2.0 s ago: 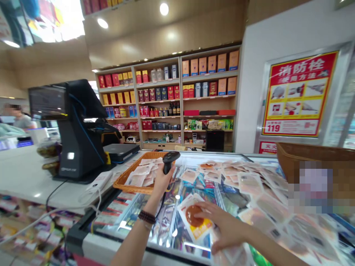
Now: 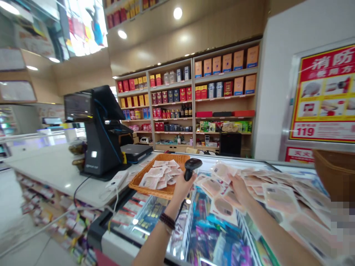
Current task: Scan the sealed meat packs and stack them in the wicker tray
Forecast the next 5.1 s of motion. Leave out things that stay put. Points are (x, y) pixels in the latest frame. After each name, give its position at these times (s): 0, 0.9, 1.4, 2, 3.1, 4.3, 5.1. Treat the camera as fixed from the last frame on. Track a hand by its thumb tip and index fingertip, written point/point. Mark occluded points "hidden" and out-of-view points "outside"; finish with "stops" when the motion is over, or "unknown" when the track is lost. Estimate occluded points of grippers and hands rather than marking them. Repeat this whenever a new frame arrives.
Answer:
black handheld barcode scanner: (191, 167) (140, 167) (182, 165) (214, 182) (219, 183) (137, 171) (206, 175)
sealed meat pack with orange label: (224, 173) (171, 167) hidden hidden hidden hidden hidden
sealed meat pack: (234, 199) (234, 199) (234, 199) (236, 192) (237, 181) (175, 171) hidden
left hand: (199, 174)/(192, 176) (148, 171)/(142, 178) (189, 171)/(183, 175) (222, 191)/(215, 193) (226, 194)/(219, 196) (146, 176)/(142, 181) (214, 182)/(207, 185)

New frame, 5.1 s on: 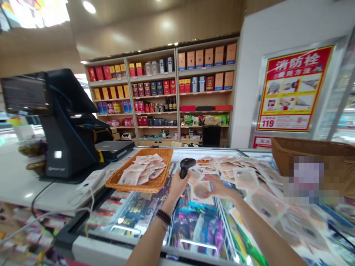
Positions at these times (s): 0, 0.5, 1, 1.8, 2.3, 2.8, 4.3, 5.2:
black handheld barcode scanner: (186, 166) (194, 175) (195, 176) (170, 159) (113, 161) (125, 162) (186, 172) (140, 154)
sealed meat pack: (201, 190) (209, 178) (216, 167) (202, 162) (149, 154) hidden hidden hidden
sealed meat pack: hidden hidden hidden (193, 176) (193, 176) (193, 176) (202, 170) (166, 157)
left hand: (194, 171)/(187, 175) (201, 184)/(195, 184) (202, 184)/(196, 186) (176, 166)/(171, 169) (122, 165)/(117, 172) (133, 166)/(127, 175) (193, 178)/(187, 182) (149, 160)/(143, 166)

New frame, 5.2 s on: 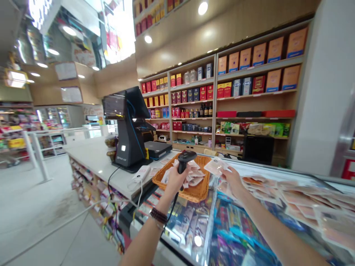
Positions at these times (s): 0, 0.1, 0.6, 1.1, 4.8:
black handheld barcode scanner: (185, 159) (171, 158) (161, 166) (207, 169) (157, 167)
sealed meat pack: (206, 165) (201, 162) (194, 171) hidden hidden
sealed meat pack: hidden hidden (244, 197) (244, 197) (190, 168)
left hand: (193, 166)/(186, 171) (179, 163)/(173, 169) (167, 171)/(162, 177) (217, 178)/(208, 180) (165, 170)/(159, 176)

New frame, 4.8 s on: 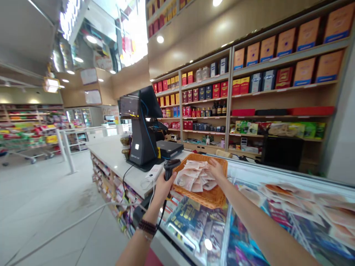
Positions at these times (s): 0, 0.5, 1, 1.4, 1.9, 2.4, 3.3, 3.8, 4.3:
black handheld barcode scanner: (170, 167) (212, 168) (242, 190) (241, 192) (247, 194) (254, 198) (245, 184) (185, 160) hidden
sealed meat pack: (250, 195) (250, 195) (261, 201) (265, 211) (273, 218) (288, 208) (281, 198) (216, 162) (205, 168)
left hand: (178, 171)/(172, 177) (224, 178)/(213, 181) (255, 198)/(244, 200) (255, 202)/(243, 203) unknown
right hand: (205, 163)/(206, 158) (262, 177)/(260, 175) (251, 201)/(251, 192) (259, 209)/(263, 206) (269, 222)/(277, 216) (287, 205)/(288, 199) (285, 198)/(292, 197) (218, 159)/(223, 159) (216, 164)/(216, 162)

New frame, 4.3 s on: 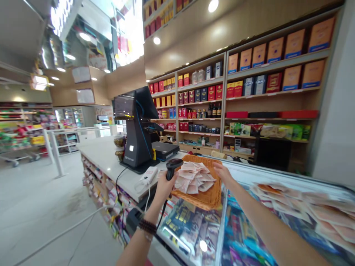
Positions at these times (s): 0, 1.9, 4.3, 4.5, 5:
black handheld barcode scanner: hidden (247, 194) (198, 172) (230, 178) (254, 195)
right hand: (211, 166)/(211, 163) (262, 201)/(272, 207) (267, 184)/(262, 181) (329, 199)/(324, 190) outside

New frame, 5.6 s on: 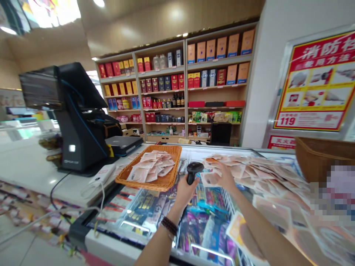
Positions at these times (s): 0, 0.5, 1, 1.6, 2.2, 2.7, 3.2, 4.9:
black handheld barcode scanner: (194, 170) (195, 171) (193, 169) (196, 169) (171, 155) (125, 164) hidden (191, 170)
sealed meat pack: (210, 179) (211, 181) (213, 174) (215, 165) (208, 159) (171, 150) hidden hidden
left hand: (201, 177)/(195, 179) (201, 179)/(196, 180) (200, 177)/(195, 180) (203, 177)/(196, 181) (178, 163)/(173, 166) (134, 168)/(129, 175) unknown
right hand: (215, 172)/(213, 163) (212, 186)/(212, 180) unknown

